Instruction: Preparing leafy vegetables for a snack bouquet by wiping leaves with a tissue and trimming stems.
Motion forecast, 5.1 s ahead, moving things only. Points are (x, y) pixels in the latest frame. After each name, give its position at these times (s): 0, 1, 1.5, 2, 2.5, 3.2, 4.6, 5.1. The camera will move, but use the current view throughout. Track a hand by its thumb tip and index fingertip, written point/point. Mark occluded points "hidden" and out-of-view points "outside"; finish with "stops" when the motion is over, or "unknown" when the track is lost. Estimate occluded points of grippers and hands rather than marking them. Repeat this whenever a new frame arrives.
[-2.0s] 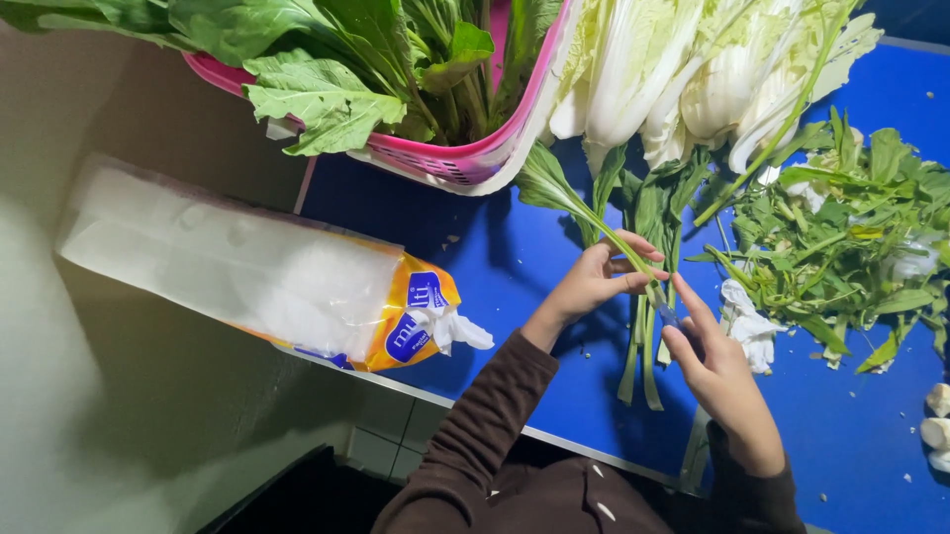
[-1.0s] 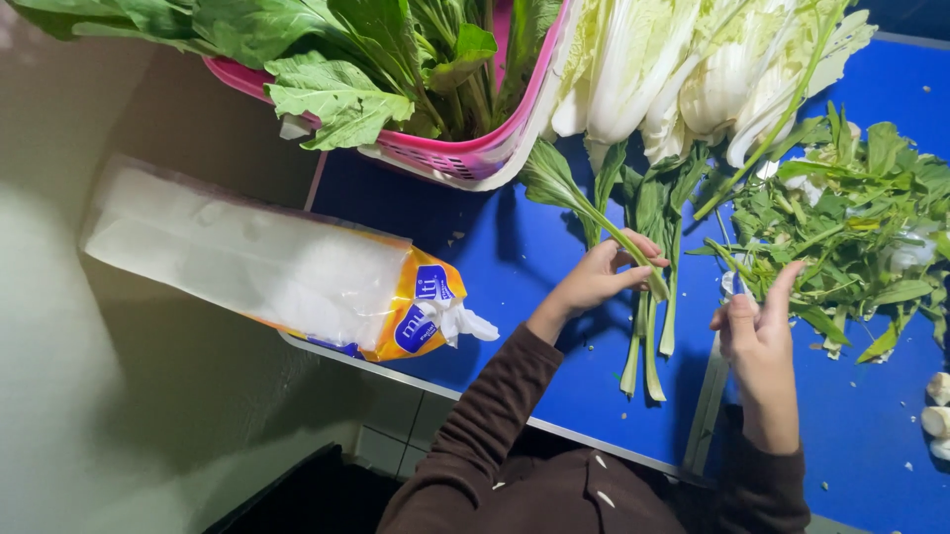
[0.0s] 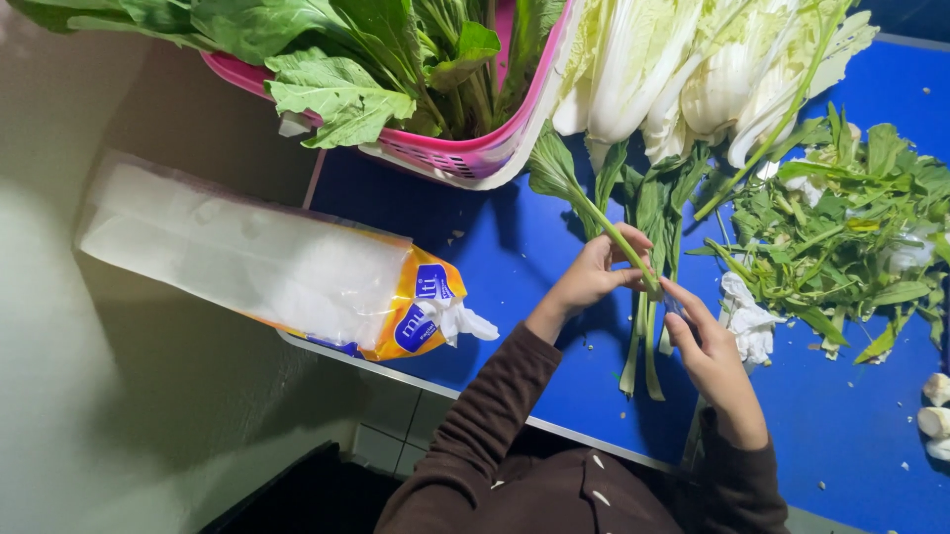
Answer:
blue utility knife: (672, 306) (676, 312) (672, 304) (695, 311) (727, 342) (763, 303) (673, 338) (715, 329)
crumpled white tissue: (747, 322) (747, 322) (747, 322) (747, 322) (747, 322) (728, 306) (639, 347) (653, 347)
left hand: (650, 274)/(650, 243) (651, 265)/(650, 251) (655, 274)/(658, 261) (655, 268)/(658, 254) (657, 285)/(659, 236) (653, 280)/(654, 241) (641, 261)/(635, 228) (649, 268)/(643, 233)
right hand: (666, 313)/(659, 274) (678, 314)/(675, 273) (671, 309)/(677, 269) (690, 301)/(704, 263) (737, 302)/(737, 264) (739, 300)/(755, 303) (665, 336)/(661, 329) (688, 309)/(688, 291)

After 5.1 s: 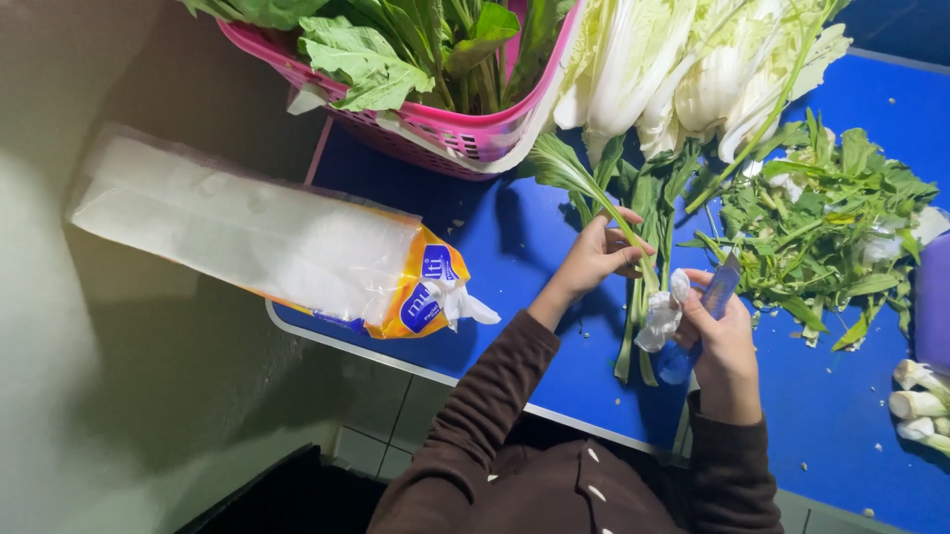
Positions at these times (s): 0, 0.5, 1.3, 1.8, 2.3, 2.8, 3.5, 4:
blue utility knife: (710, 309) (685, 291) (691, 301) (692, 291) (714, 299) (683, 291) stops
right hand: (684, 290)/(684, 274) (654, 274)/(663, 277) (663, 293)/(672, 296) (658, 281)/(670, 284) (676, 285)/(687, 289) (666, 284)/(681, 293) (660, 281)/(671, 286) (661, 290)/(671, 295)

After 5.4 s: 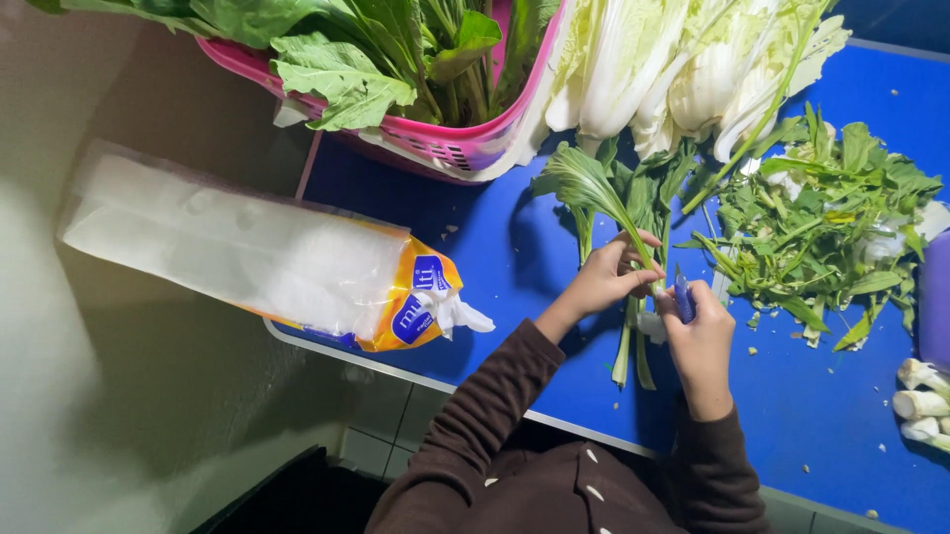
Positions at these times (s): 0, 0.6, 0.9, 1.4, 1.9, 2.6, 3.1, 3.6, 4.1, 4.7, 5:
large green leaf with long stem: (615, 209) (609, 209) (581, 202) (604, 198) (683, 284) (637, 295) (635, 306) stops
blue utility knife: (683, 298) (684, 300) (698, 308) (761, 312) (718, 314) (670, 318) (687, 310) (703, 308) stops
crumpled white tissue: (652, 322) (653, 324) (659, 325) (740, 294) (748, 302) stops
left hand: (658, 273)/(660, 245) (651, 266)/(649, 238) (626, 240)/(618, 210) (650, 270)/(652, 249) (644, 358)/(682, 321) (630, 242)/(623, 227) (658, 279)/(658, 242) (656, 265)/(657, 236) (644, 253)/(651, 237) (633, 247)/(653, 238) (641, 254)/(662, 244)
right hand: (659, 295)/(671, 298) (660, 298)/(671, 301) (669, 303)/(682, 305) (733, 304)/(772, 267) (692, 290)/(694, 268) (644, 310)/(655, 284) (659, 294)/(669, 267) (672, 290)/(681, 264) (671, 289)/(680, 268) stops

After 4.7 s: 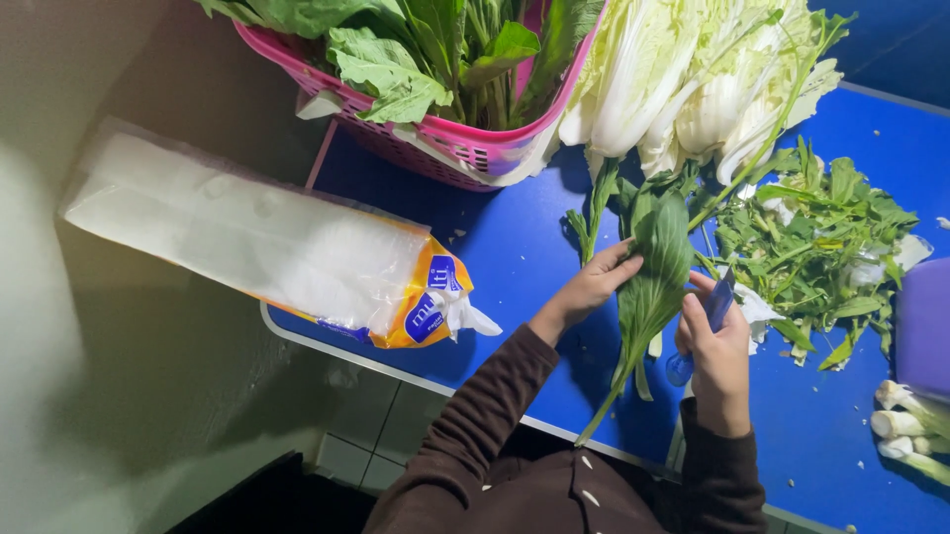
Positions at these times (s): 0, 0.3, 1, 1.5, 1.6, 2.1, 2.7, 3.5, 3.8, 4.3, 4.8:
blue utility knife: (710, 317) (708, 313) (697, 323) (670, 336) (667, 339) (674, 334) (697, 302) (672, 328) (683, 311) (685, 307) (696, 308)
left hand: (644, 256)/(663, 248) (651, 263)/(672, 255) (657, 269)/(659, 245) (652, 268)/(656, 240) (652, 269)/(654, 239) (653, 269)/(654, 238) (637, 271)/(637, 242) (640, 246)/(652, 237) (626, 241)/(644, 233) (613, 245)/(627, 233) (658, 268)/(659, 239)
right hand: (688, 296)/(691, 275) (682, 294)/(690, 276) (734, 295)/(697, 261) (709, 297)/(668, 268) (704, 299)/(666, 274) (721, 285)/(672, 326) (697, 292)/(693, 268) (673, 292)/(662, 271) (664, 292)/(671, 280) (665, 293)/(676, 279) (676, 292)/(687, 275)

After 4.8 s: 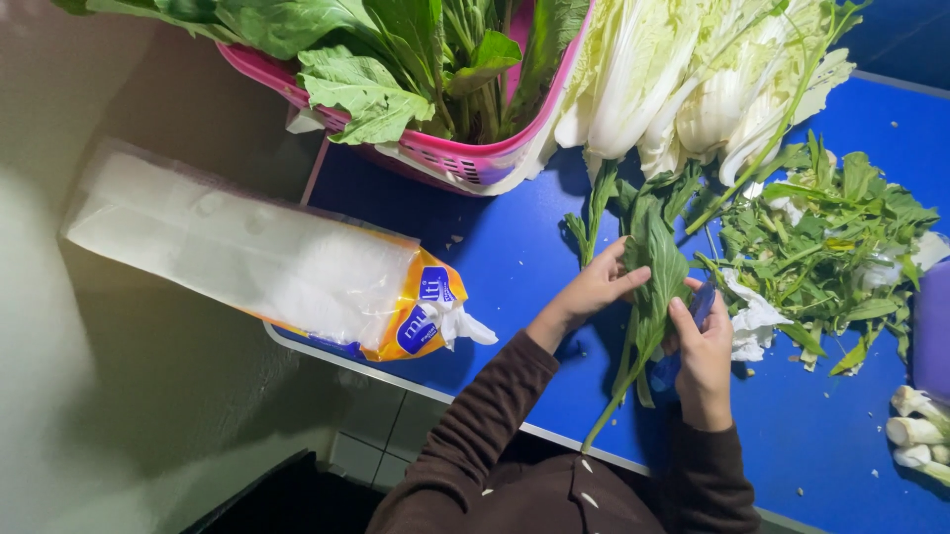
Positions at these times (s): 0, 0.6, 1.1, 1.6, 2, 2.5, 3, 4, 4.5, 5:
large green leaf with long stem: (652, 314) (657, 319) (643, 314) (620, 298) (738, 236) (800, 77) (742, 79) (655, 269) (660, 258) (665, 266)
blue utility knife: (696, 314) (698, 319) (681, 318) (651, 339) (767, 281) (829, 100) (762, 124) (683, 335) (646, 306) (657, 311)
bunch of long-stemmed green leaves: (656, 196) (656, 196) (656, 196) (656, 196) (656, 196) (656, 196) (656, 196) (656, 196) (664, 287) (665, 294)
left hand: (656, 274)/(658, 244) (665, 306)/(664, 278) (649, 287)/(650, 260) (610, 241)/(597, 233) (631, 250)/(637, 237) (629, 252)/(635, 237) (608, 242)/(616, 227) (608, 260)/(593, 241) stops
right hand: (676, 299)/(688, 280) (674, 302)/(689, 282) (649, 312)/(664, 290) (617, 331)/(632, 300) (737, 257)/(743, 234) (805, 71)/(819, 58) (730, 101)/(745, 89) (655, 330)/(683, 294) (632, 321)/(662, 275) (647, 327)/(668, 275)

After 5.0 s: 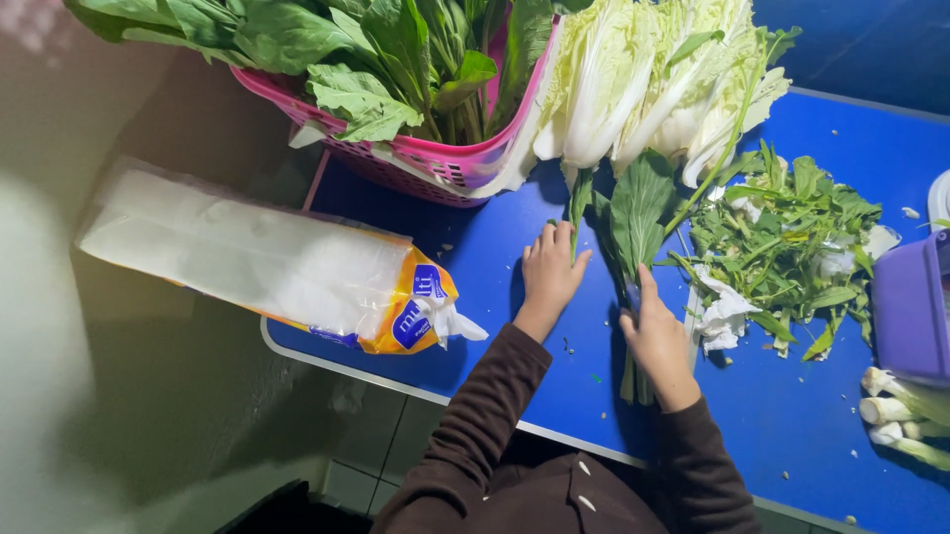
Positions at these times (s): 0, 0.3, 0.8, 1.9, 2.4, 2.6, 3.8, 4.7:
large green leaf with long stem: (637, 260) (632, 259) (637, 261) (648, 59) (647, 63) (648, 62) (653, 84) (653, 84)
blue utility knife: (632, 301) (626, 303) (629, 295) (640, 82) (628, 91) (627, 90) (672, 367) (654, 328)
bunch of long-stemmed green leaves: (629, 270) (626, 269) (631, 270) (641, 66) (642, 68) (643, 67) (644, 102) (644, 102)
short green stalk with small leaves: (576, 211) (570, 210) (570, 220) (572, 221) (574, 223) (574, 222) (598, 271) (633, 243)
left hand: (587, 256)/(570, 236) (568, 253)/(566, 237) (575, 248)/(560, 222) (582, 246)/(565, 223) (583, 247)/(568, 223) (583, 249)/(566, 221) (609, 313)/(593, 275) (619, 263)/(628, 255)
right hand: (624, 317)/(640, 268) (615, 313)/(633, 268) (627, 320)/(637, 272) (636, 106)/(657, 64) (626, 100)/(656, 61) (625, 104)/(652, 71) (662, 347)/(675, 318) (668, 293)/(648, 271)

